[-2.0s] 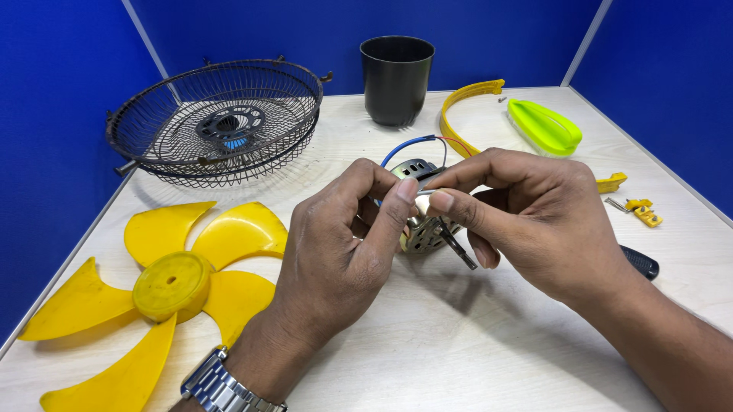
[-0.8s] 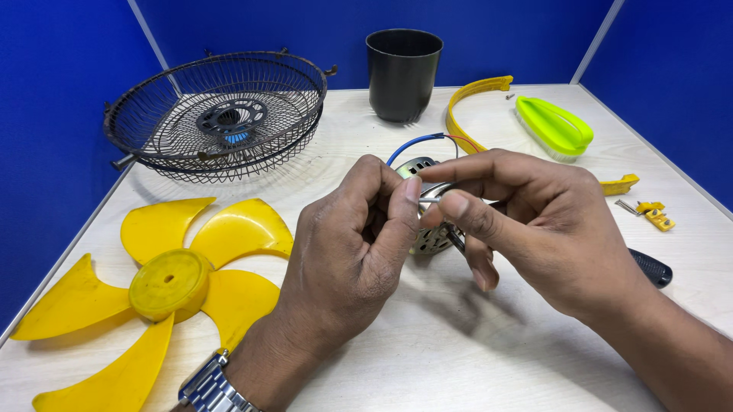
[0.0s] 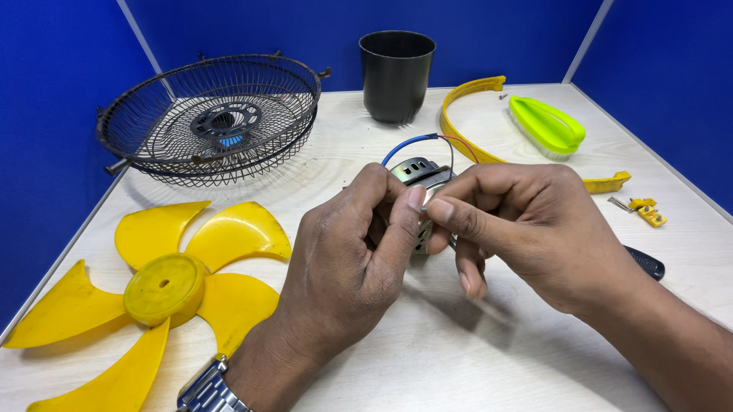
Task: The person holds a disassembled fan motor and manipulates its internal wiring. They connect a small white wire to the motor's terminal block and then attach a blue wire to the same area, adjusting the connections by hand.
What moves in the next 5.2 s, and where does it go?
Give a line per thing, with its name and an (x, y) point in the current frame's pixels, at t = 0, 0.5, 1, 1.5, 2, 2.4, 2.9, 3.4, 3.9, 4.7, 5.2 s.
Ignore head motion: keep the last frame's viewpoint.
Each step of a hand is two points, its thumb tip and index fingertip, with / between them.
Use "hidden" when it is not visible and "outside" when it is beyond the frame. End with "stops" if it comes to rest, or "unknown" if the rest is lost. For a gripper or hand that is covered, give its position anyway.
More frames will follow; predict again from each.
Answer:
metal fan motor with wires: (420, 206) (420, 206) (420, 206) (420, 206) (420, 206) (420, 206) (420, 206) (428, 216) stops
long silver bolt: (425, 208) (426, 211) (429, 208) (425, 212) (431, 209) (425, 203) (445, 186) (470, 179) (499, 147) (478, 172) (476, 170)
left hand: (419, 198)/(405, 218) (423, 197)/(405, 217) (418, 199)/(405, 220) (416, 194)/(405, 226) (416, 195)/(407, 222) (404, 187)/(405, 223) (409, 185)/(396, 193) (410, 164)/(404, 179) (373, 157)/(357, 170) (374, 183)/(362, 190) (370, 188)/(371, 181)
right hand: (447, 205)/(431, 221) (442, 204)/(432, 225) (457, 201)/(427, 209) (453, 218)/(439, 206) (458, 187)/(430, 203) (454, 212)/(448, 208) (464, 199)/(471, 194) (480, 183)/(491, 185) (518, 152)/(517, 157) (495, 183)/(491, 174) (495, 186)/(486, 167)

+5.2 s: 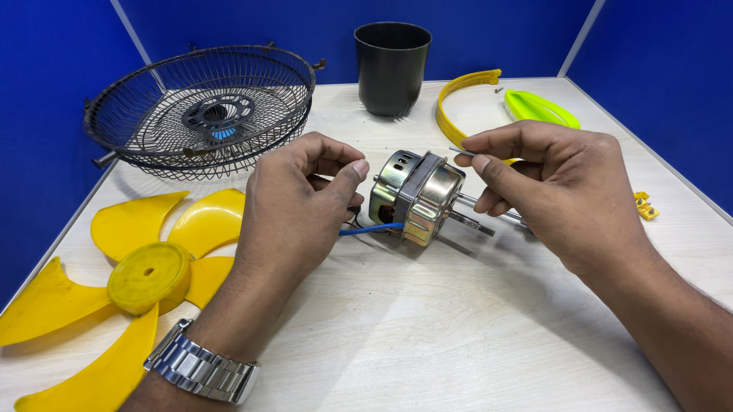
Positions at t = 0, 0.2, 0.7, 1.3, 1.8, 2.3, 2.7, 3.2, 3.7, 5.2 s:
long silver bolt: (463, 152) (462, 153) (461, 153) (454, 155) (456, 160) (453, 163) (452, 165) (448, 164) (449, 166) (443, 178)
left hand: (358, 169)/(359, 163) (362, 167)/(363, 159) (372, 170)/(373, 167) (372, 166)/(373, 167) (366, 165)/(365, 162) (371, 163)/(372, 161) (368, 159)/(371, 162) (377, 173)/(375, 172) (379, 172)/(378, 171) (377, 165)/(375, 163)
right hand: (481, 167)/(472, 149) (475, 170)/(472, 151) (473, 170)/(470, 153) (471, 172)/(468, 159) (475, 171)/(473, 162) (472, 172)/(466, 165) (469, 177)/(467, 167) (466, 173)/(463, 169) (464, 170)/(458, 168) (456, 190)/(450, 186)

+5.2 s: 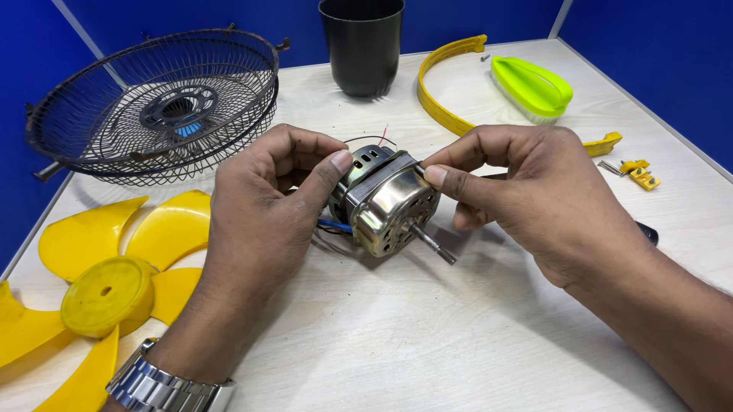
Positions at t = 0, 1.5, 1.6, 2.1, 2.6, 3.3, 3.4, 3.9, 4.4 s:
metal fan motor with wires: (384, 200) (390, 216) (388, 216) (391, 222) (395, 241) stops
left hand: (345, 160)/(344, 157) (357, 167)/(360, 161) (358, 162)/(363, 159) (365, 170)/(369, 162) (372, 183)/(376, 179) (361, 175)/(364, 174) (363, 176)/(363, 173) (368, 180)/(369, 173) (369, 180)/(371, 175)
right hand: (433, 180)/(428, 176) (431, 183)/(431, 182) (431, 185)/(433, 181) (431, 187)/(438, 184) (430, 203)/(426, 192) (432, 199)/(419, 190) stops

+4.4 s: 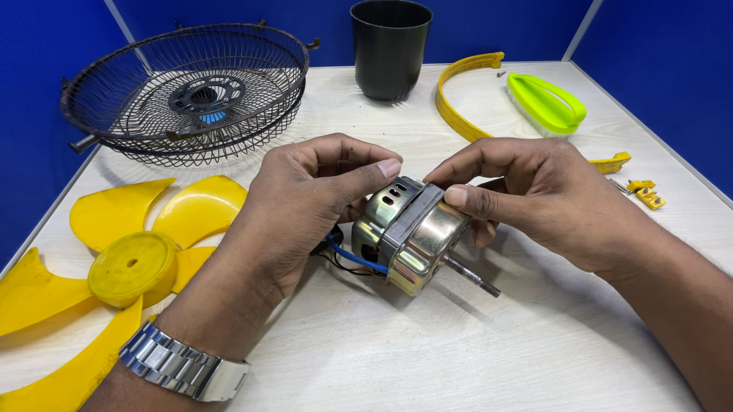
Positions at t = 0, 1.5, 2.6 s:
left hand: (396, 172)/(397, 168) (364, 221)/(363, 206) (393, 166)/(394, 150)
right hand: (451, 201)/(437, 190) (445, 190)/(420, 179) (449, 195)/(429, 186)

